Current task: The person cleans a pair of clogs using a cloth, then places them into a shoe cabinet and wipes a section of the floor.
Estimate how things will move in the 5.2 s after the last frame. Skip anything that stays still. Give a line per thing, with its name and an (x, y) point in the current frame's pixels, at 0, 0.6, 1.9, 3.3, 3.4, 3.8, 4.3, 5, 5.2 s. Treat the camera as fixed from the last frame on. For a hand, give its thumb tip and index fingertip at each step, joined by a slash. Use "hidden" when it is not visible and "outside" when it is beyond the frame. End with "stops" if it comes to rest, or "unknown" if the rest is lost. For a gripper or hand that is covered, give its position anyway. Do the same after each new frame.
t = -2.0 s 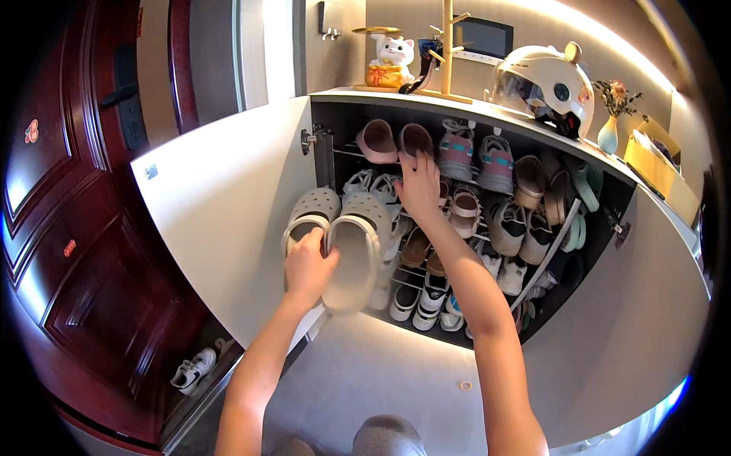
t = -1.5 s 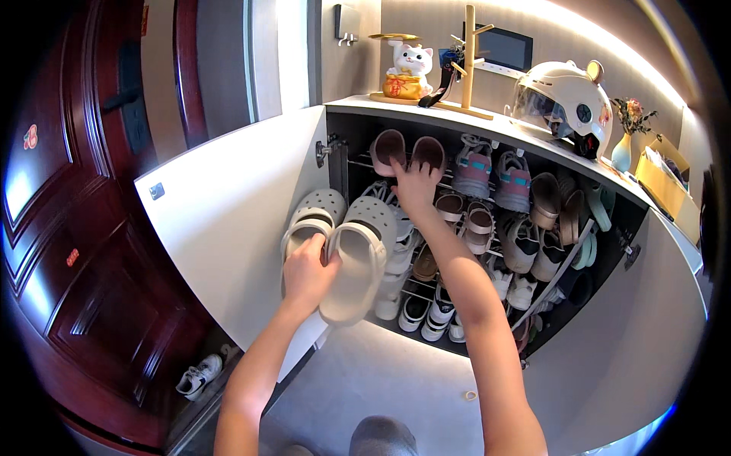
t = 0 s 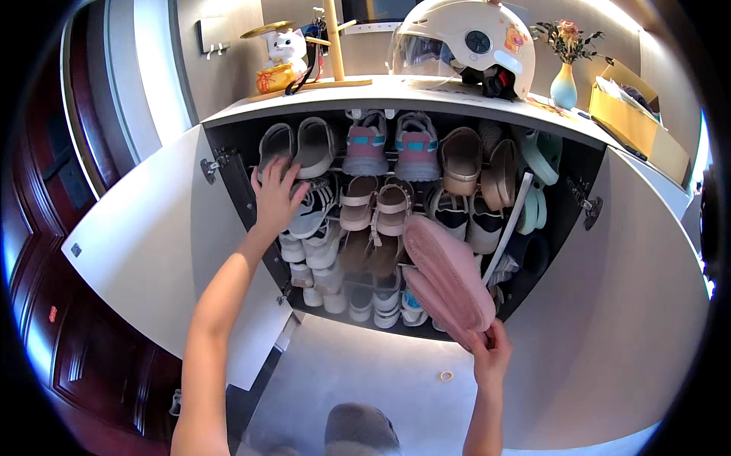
pink slipper: (434, 306) (425, 297) (450, 205) (441, 163) (440, 162) (448, 153) (455, 143) (452, 142) (458, 142)
pink slipper: (449, 271) (436, 275) (521, 195) (562, 188) (549, 187) (527, 171) (519, 149) stops
left hand: (301, 178)/(293, 162) (307, 221)/(289, 193) (434, 218)/(448, 208) (404, 166)/(441, 154) (406, 166)/(443, 157) (421, 150)/(452, 150) (425, 138)/(446, 145) (439, 185)/(421, 162) (454, 201)/(455, 162)
right hand: (467, 331)/(478, 317) (451, 346)/(462, 331) (559, 229)/(554, 214) (563, 237)/(574, 215) (536, 247)/(539, 226) (504, 219)/(506, 202) (478, 178)/(481, 164) (515, 200)/(526, 173) (512, 187)/(522, 163)

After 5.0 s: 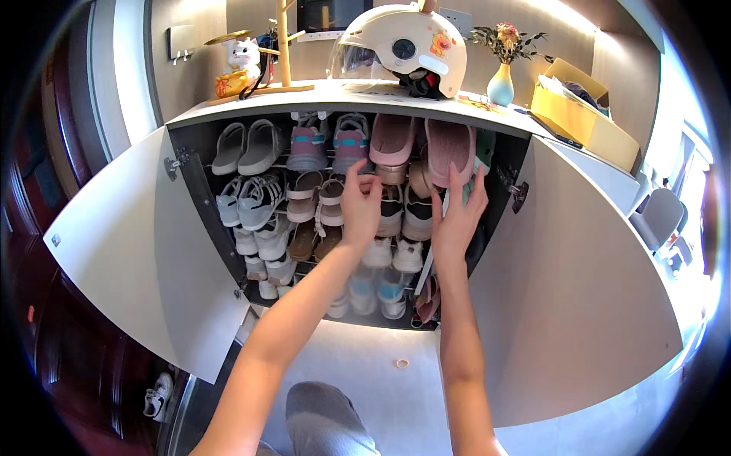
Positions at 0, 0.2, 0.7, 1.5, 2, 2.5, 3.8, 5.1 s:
pink slipper: (450, 150) (450, 147) (443, 144) (442, 138) (449, 144) (493, 209) (437, 148) (432, 126)
left hand: (379, 177)/(363, 158) (392, 191)/(391, 156) (420, 191)/(414, 160) (270, 275)/(267, 265) (405, 182)/(411, 149) (418, 176)/(414, 149) (413, 177)/(410, 164) (310, 281)/(312, 256)
right hand: (449, 188)/(456, 163) (446, 177)/(453, 155) (436, 175)/(440, 156) (391, 233)/(407, 212) (450, 153)/(476, 134) (530, 249)/(533, 225) (421, 171)/(446, 155) (406, 243)/(408, 237)

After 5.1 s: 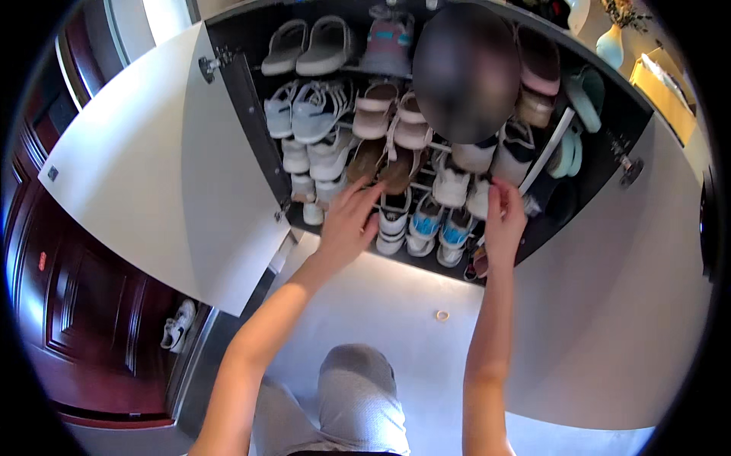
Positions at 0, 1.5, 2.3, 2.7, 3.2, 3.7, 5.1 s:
white cabinet door: (166, 177) (205, 193) (309, 211) (325, 203) (243, 313) stops
white cabinet door: (611, 291) (580, 295) (473, 220) (457, 214) (436, 273) stops
striped beige cloth: hidden hidden hidden hidden hidden (250, 429) (174, 450)
left hand: (372, 212)/(381, 182) (219, 291)/(211, 285) (373, 268)/(359, 247) (388, 241)/(370, 226) (367, 269)/(365, 259) (209, 368)/(208, 363) (180, 418)/(178, 412)
right hand: (494, 187)/(496, 180) (475, 393)/(487, 388) (377, 278)/(386, 257) (381, 255)/(384, 240) (361, 284)/(361, 277) (238, 369)/(226, 364) (225, 391)/(222, 382)

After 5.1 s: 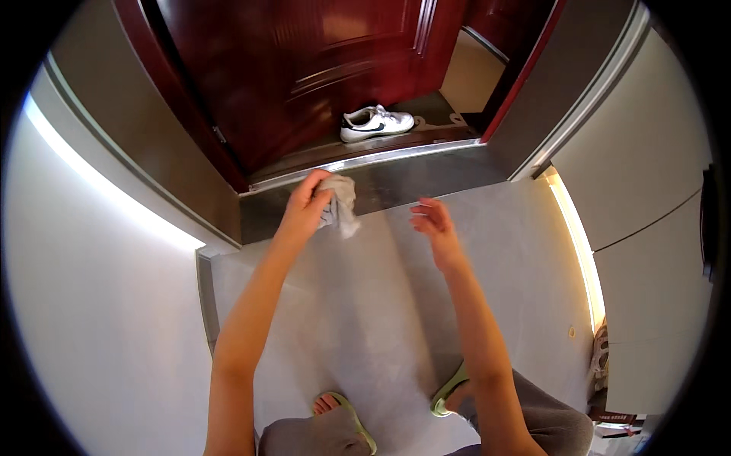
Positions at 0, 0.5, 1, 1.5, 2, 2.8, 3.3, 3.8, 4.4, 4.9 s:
striped beige cloth: (337, 203) (402, 227) (393, 225) (387, 271) (392, 259) (335, 257) (332, 263) (339, 270) (350, 285) (264, 248)
left hand: (327, 186)/(332, 177) (352, 164)/(357, 160) (346, 242)/(353, 232) (362, 297)/(363, 292) (358, 281)/(362, 277) (243, 205)/(253, 205) (248, 246)/(255, 248) (255, 248)/(260, 245) (322, 312)/(326, 290) (279, 293)/(266, 273)
right hand: (420, 214)/(424, 204) (421, 232)/(419, 232) (434, 229)/(433, 227) (421, 254)/(418, 246) (417, 218)/(418, 217) (405, 156)/(405, 152) (415, 193)/(407, 192) (385, 196)/(378, 192) (383, 271)/(385, 251) (272, 236)/(261, 213)

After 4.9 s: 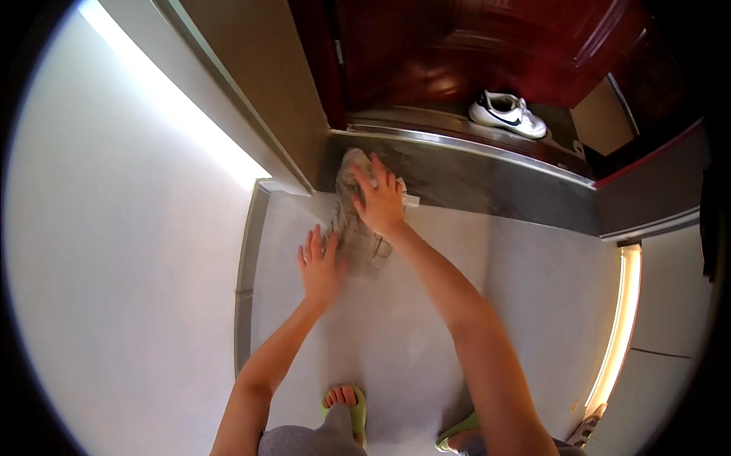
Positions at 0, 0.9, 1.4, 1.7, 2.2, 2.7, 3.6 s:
striped beige cloth: (360, 214) (414, 205) (402, 267) (314, 218) (318, 224) (311, 249) (316, 279)
left hand: (342, 258)/(336, 231) (432, 245)/(412, 202) (377, 267)/(386, 256) (296, 216)/(303, 203) (280, 234)/(291, 215) (278, 261)/(285, 245) (326, 322)/(309, 299)
right hand: (360, 191)/(358, 162) (412, 177)/(420, 148) (416, 277)/(434, 262) (340, 233)/(346, 212) (346, 241)/(334, 220) (347, 250)/(328, 244) (322, 262)/(310, 251)

